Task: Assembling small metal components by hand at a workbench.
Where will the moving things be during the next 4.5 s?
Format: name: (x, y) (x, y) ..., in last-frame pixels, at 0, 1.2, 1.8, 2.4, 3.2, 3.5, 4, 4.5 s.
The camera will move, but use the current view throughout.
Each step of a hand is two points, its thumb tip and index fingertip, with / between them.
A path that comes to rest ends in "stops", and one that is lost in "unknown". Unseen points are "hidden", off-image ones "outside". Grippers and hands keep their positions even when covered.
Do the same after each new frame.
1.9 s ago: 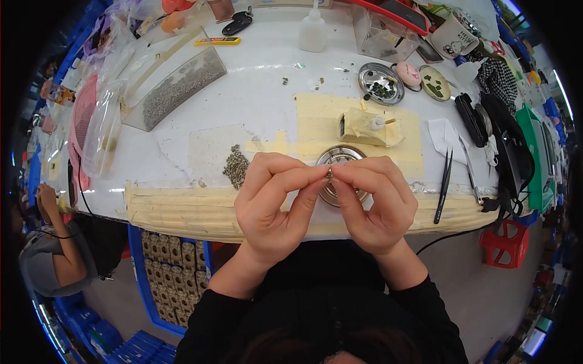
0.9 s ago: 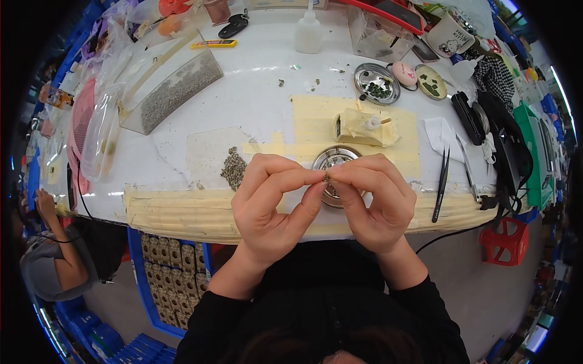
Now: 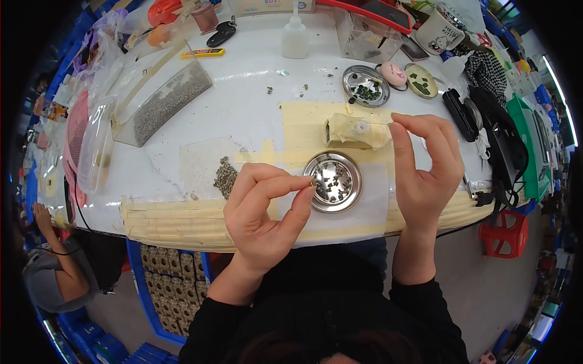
small metal jewelry piece: (314, 183) (320, 184) (318, 186) (316, 181) (329, 187) (325, 182) (329, 194) (321, 187)
glue needle with tan handle: (386, 124) (351, 179) (394, 143) (372, 124) stops
left hand: (309, 190)/(303, 178) (312, 192)/(309, 181) (311, 191)/(308, 181) (309, 187)/(306, 173) (316, 192)/(318, 183) (315, 189)/(315, 178) (318, 199)/(320, 188) (315, 192)/(314, 180)
right hand: (391, 129)/(397, 123) (366, 175)/(360, 164) (411, 138)/(400, 134) (365, 155)/(368, 140) (332, 193)/(332, 187) (330, 188)/(336, 177) (329, 198)/(324, 190) (323, 194)/(327, 180)

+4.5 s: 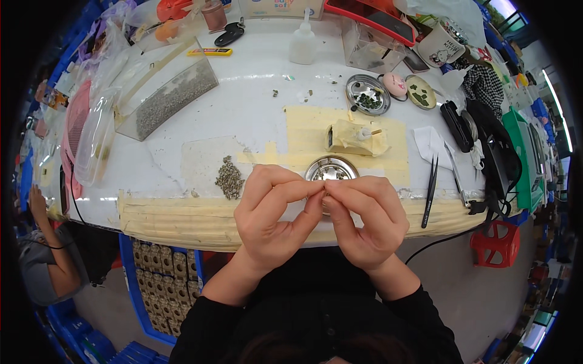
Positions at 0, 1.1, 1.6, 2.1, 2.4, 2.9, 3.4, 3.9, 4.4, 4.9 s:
small metal jewelry piece: (324, 189) (327, 191) (330, 192) (331, 197) (331, 191) (330, 199) (333, 199) (328, 197) (329, 195) (334, 198)
left hand: (318, 194)/(318, 182) (317, 196)/(318, 185) (318, 197)/(321, 186) (321, 202)/(324, 191) (320, 198)/(323, 186) (319, 202)/(322, 191) (320, 202)/(325, 193) (318, 200)/(320, 190) (318, 196)/(320, 186) (320, 203)/(327, 193)
right hand: (326, 196)/(331, 182) (331, 201)/(333, 187) (330, 203)/(335, 192) (328, 203)/(334, 192) (330, 204)/(341, 193) (329, 208)/(333, 194) (334, 208)/(335, 197) (328, 210)/(333, 196) (328, 205)/(339, 192) (327, 209)/(332, 195)

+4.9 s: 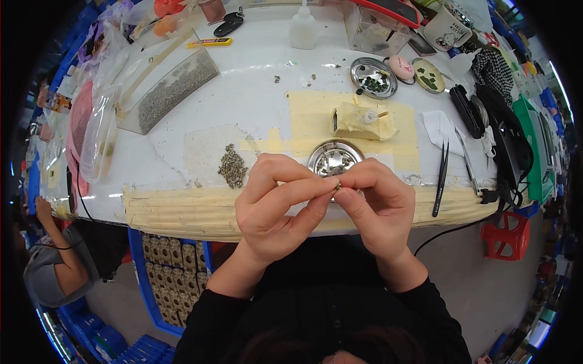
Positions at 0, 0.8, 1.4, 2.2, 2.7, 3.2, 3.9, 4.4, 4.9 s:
small metal jewelry piece: (338, 186) (332, 179) (330, 174) (337, 185) (335, 185) (331, 183) stops
glue needle with tan handle: (381, 115) (381, 115) (381, 115) (381, 115) (381, 115) (381, 115) (397, 152) (371, 178) (368, 177)
left hand: (324, 191)/(329, 180) (322, 185)/(323, 172) (320, 181)/(319, 168) (323, 188)/(325, 180) (324, 189)/(326, 178) stops
right hand: (331, 197)/(335, 182) (333, 191)/(337, 174) (337, 192)/(338, 177) (339, 208)/(345, 184) (344, 200)/(339, 177) (394, 126)/(401, 111) (401, 151)/(404, 143) (386, 179)/(378, 163) (380, 176)/(375, 164)

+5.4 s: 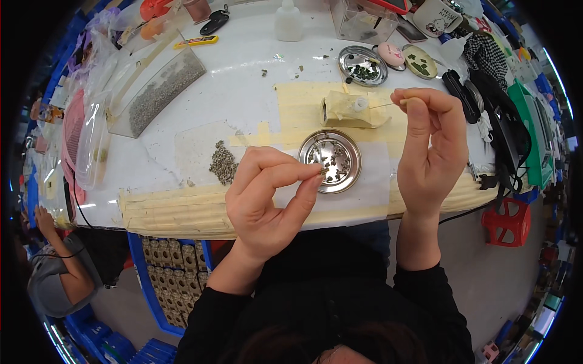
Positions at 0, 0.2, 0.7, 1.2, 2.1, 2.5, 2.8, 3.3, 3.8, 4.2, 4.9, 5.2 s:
small metal jewelry piece: (323, 170) (321, 169) (313, 169) (324, 171) (323, 173) (331, 180) (324, 176) (331, 178) (328, 177) (323, 174) (335, 187) (328, 178)
glue needle with tan handle: (397, 103) (376, 96) (371, 102) stops
left hand: (314, 177)/(311, 166) (313, 175)/(310, 164) (308, 175)/(304, 163) (315, 178)/(313, 165) (314, 178)/(314, 167) (319, 186)/(323, 176) (315, 180)/(318, 170) (319, 179)/(322, 169) (317, 181)/(319, 173) (315, 180)/(315, 169) (319, 189)/(326, 182) (318, 181)/(321, 171)
right hand: (406, 98)/(406, 100) (384, 95)/(389, 91) (327, 183)/(324, 163) (326, 183)/(332, 169) (327, 191)/(331, 175) (325, 195)/(329, 174) (325, 191)/(331, 172) (332, 191)/(340, 176) (321, 193)/(325, 172) (323, 191)/(330, 176) (336, 194)/(332, 179) (330, 189)/(336, 178)

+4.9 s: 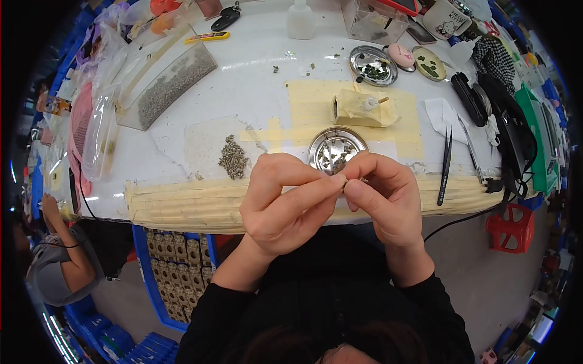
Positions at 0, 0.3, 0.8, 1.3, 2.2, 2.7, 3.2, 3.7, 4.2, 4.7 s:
small metal jewelry piece: (345, 184) (339, 175) (340, 179) (340, 173) (340, 178) (336, 173) (345, 202) (347, 193) (334, 182) (325, 179)
left hand: (328, 186)/(337, 179) (328, 178)/(332, 168) (329, 185)/(333, 172) (326, 177)/(330, 167) (329, 183)/(335, 175) (325, 177)/(328, 166) (333, 202)/(342, 192) (336, 196)/(342, 184) (322, 183)/(324, 178) (320, 180)/(320, 173)
right hand: (346, 191)/(343, 176) (340, 186)/(346, 175) (338, 189)/(340, 171) (340, 189)/(347, 172) (343, 184)/(341, 171) (335, 179)/(342, 163) (348, 194)/(340, 195) (351, 191)/(349, 191) (339, 187)/(342, 171) (333, 191)/(333, 174)

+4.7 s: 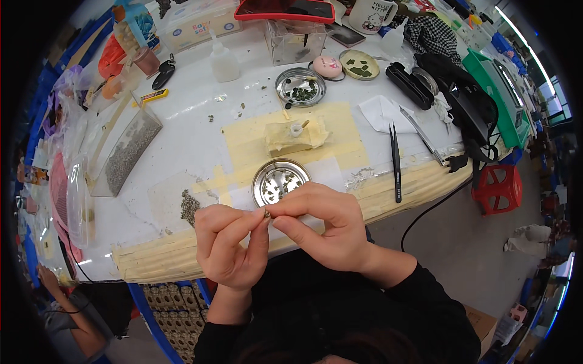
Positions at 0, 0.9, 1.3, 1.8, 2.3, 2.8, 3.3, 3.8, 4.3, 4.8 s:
small metal jewelry piece: (267, 214) (270, 209) (277, 211) (278, 211) (275, 213) (274, 211) (271, 205) (280, 203) (287, 208) (279, 202)
left hand: (266, 215)/(260, 210) (268, 212)/(262, 208) (271, 213)/(268, 207) (272, 213)/(270, 205) (269, 214)/(266, 207) (268, 212)/(267, 209) (267, 208)/(264, 202) (274, 207)/(270, 200) (278, 211)/(276, 204) (272, 205)/(268, 199)
right hand: (276, 223)/(271, 209) (281, 217)/(274, 201) (281, 218)/(279, 208) (280, 220)/(284, 207) (277, 223)/(275, 204) (276, 221)/(274, 212) (278, 213)/(278, 201) (282, 211)/(285, 197) (286, 218)/(285, 204) (282, 210)/(279, 195)

